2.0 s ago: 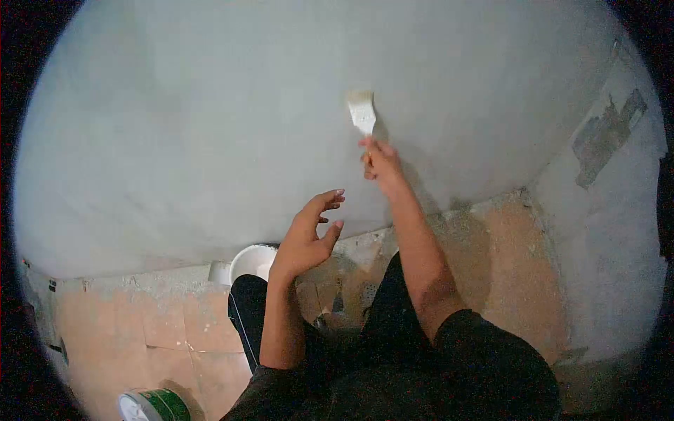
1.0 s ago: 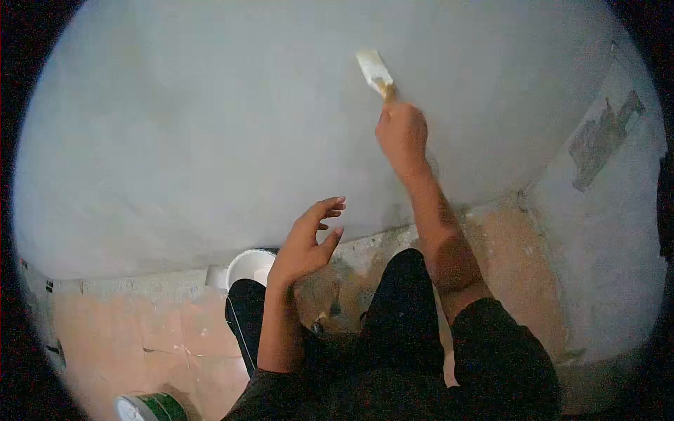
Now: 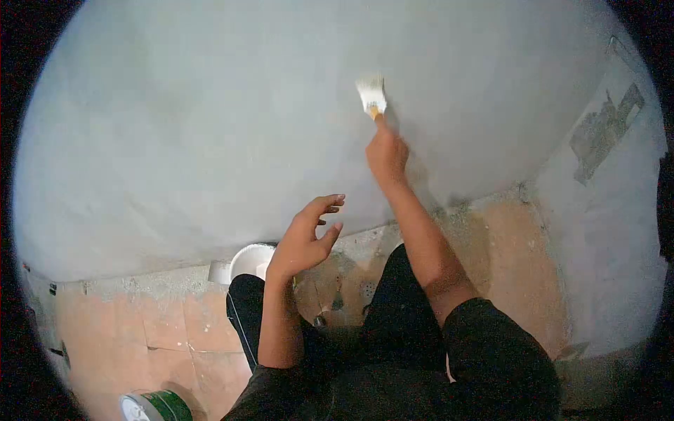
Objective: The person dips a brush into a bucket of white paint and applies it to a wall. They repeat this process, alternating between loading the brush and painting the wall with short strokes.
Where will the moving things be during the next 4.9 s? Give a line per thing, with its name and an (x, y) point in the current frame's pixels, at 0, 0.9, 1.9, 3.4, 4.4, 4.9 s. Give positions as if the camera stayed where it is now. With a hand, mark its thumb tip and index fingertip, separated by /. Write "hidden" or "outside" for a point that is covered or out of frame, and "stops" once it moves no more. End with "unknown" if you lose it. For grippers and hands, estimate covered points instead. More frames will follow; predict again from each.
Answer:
paintbrush with yellow handle: (374, 104) (366, 77) (362, 48) (354, 204) (355, 193) (353, 203)
left hand: (341, 226)/(342, 199) (340, 223)/(344, 197) (343, 221)/(347, 196) (333, 240)/(340, 222) (323, 256)/(332, 244) (327, 263)/(336, 251)
right hand: (380, 139)/(381, 118) (370, 95)/(359, 111) (370, 66)/(362, 95) (356, 211)/(355, 229) (356, 199)/(353, 219) (356, 206)/(357, 222)

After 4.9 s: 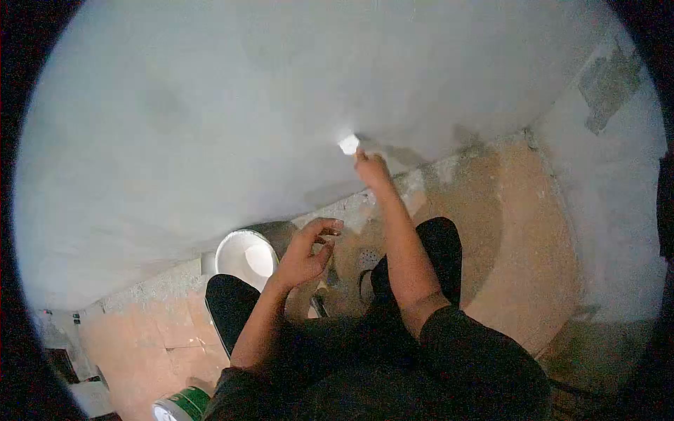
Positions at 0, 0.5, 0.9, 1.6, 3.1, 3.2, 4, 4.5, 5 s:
paintbrush with yellow handle: (351, 146) (395, 94) (377, 143) (378, 92) (285, 87) (262, 136) (254, 239) (255, 256) hidden
left hand: (327, 245)/(338, 226) (366, 255)/(379, 233) (364, 254)/(378, 231) (356, 250)/(369, 227) (295, 229)/(297, 215) (271, 237)/(273, 230) (206, 272)/(205, 266) (198, 267)/(195, 257) (197, 263)/(194, 255)
right hand: (356, 149)/(360, 169) (408, 105)/(401, 141) (384, 150)/(385, 178) (395, 112)/(383, 148) (308, 109)/(306, 142) (282, 145)/(292, 170) (262, 240)/(267, 236) (253, 250)/(259, 245) (254, 252)/(261, 249)

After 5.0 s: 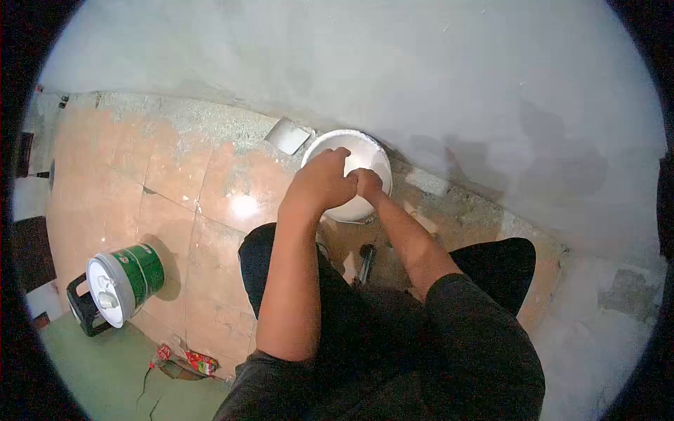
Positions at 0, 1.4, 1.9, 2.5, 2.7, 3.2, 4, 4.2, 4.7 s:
paintbrush with yellow handle: hidden (374, 200) (381, 199) (378, 196) (377, 197) (378, 199) (375, 201) (375, 195) (450, 176)
left hand: (352, 171)/(342, 155) (368, 180)/(356, 160) (371, 178)/(360, 159) (372, 179)/(360, 160) (372, 180)/(360, 159) (374, 179)/(362, 158) (374, 177)/(362, 157) (369, 175)/(358, 155) (368, 178)/(362, 158)
right hand: (349, 177)/(355, 179) (380, 218)/(382, 217) (390, 222)/(390, 219) (389, 212)/(382, 219) (389, 216)/(385, 225) (391, 215)/(385, 225) (390, 212)/(384, 219) (382, 212)/(381, 216) (458, 204)/(447, 212)

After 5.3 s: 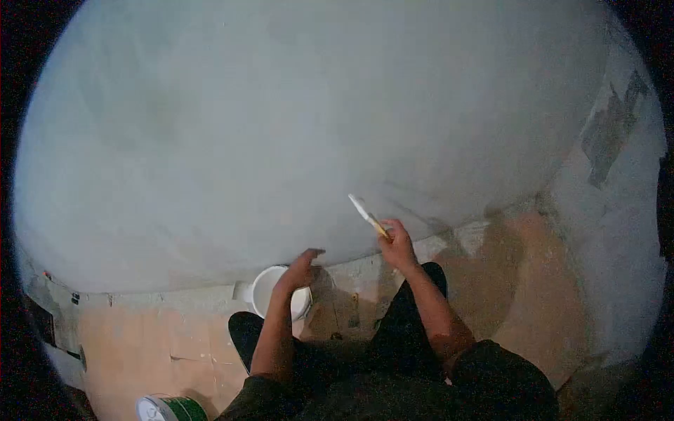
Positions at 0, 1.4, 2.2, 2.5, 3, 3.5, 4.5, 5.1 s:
paintbrush with yellow handle: (366, 214) outside (377, 116) (380, 4) outside (391, 48) (360, 38) (363, 9)
left hand: (318, 267)/(321, 251) (375, 121)/(375, 70) (348, 150)/(340, 104) (351, 135)/(344, 82) (360, 132)/(360, 77) (372, 141)/(374, 89) (351, 147)/(350, 91) (360, 156)/(358, 109)
right hand: (380, 234)/(381, 224) outside (393, 129)/(391, 121) outside (402, 9)/(400, 6) (412, 49)/(415, 48) (372, 37)/(382, 29) (371, 26)/(364, 47)

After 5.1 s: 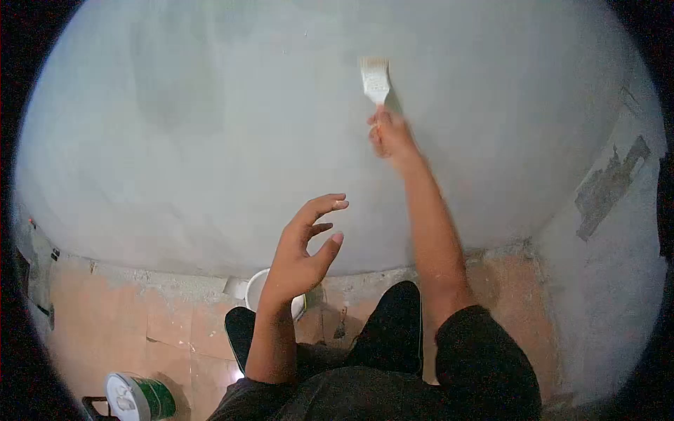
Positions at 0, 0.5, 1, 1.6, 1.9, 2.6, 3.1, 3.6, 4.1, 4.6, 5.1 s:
paintbrush with yellow handle: (377, 89) (358, 206) (395, 100) (381, 198) (406, 133) (383, 213) (401, 141) (359, 203) (393, 157) (370, 199) (377, 201)
left hand: (339, 234)/(345, 203) (350, 274)/(362, 250) (357, 281)/(372, 257) (378, 275)/(396, 246) (376, 272)/(388, 246) (389, 284)/(399, 265) (385, 286)/(395, 268) (374, 281)/(383, 264) stops
right hand: (380, 107)/(371, 124) (359, 214)/(356, 221) (404, 116)/(393, 136) (386, 201)/(378, 212) (411, 136)/(404, 146) (385, 217)/(380, 230) (407, 148)/(396, 167) (360, 214)/(354, 225) (399, 166)/(391, 185) (368, 206)/(364, 220) (381, 197)/(376, 211)

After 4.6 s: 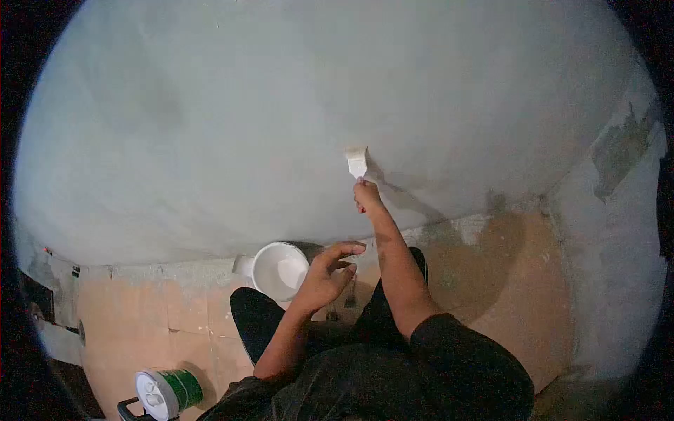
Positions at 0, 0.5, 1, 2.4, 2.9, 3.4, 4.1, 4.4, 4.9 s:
paintbrush with yellow handle: (358, 167) (366, 170) (375, 130) (369, 158) (367, 156) (350, 138) (344, 133) (334, 76) outside
left hand: (353, 268)/(363, 250) (352, 264)/(361, 247) (356, 261)/(366, 243) (354, 263)/(363, 243) (351, 265)/(357, 245) (348, 267)/(355, 249) (332, 268)/(338, 248) (317, 267)/(323, 244) (292, 256)/(297, 229)
right hand: (357, 176)/(354, 191) (369, 164)/(365, 180) (380, 142)/(371, 160) (371, 167)/(363, 184) (371, 152)/(364, 173) (352, 148)/(350, 170) (349, 141)/(349, 152) (348, 80)/(347, 92) outside

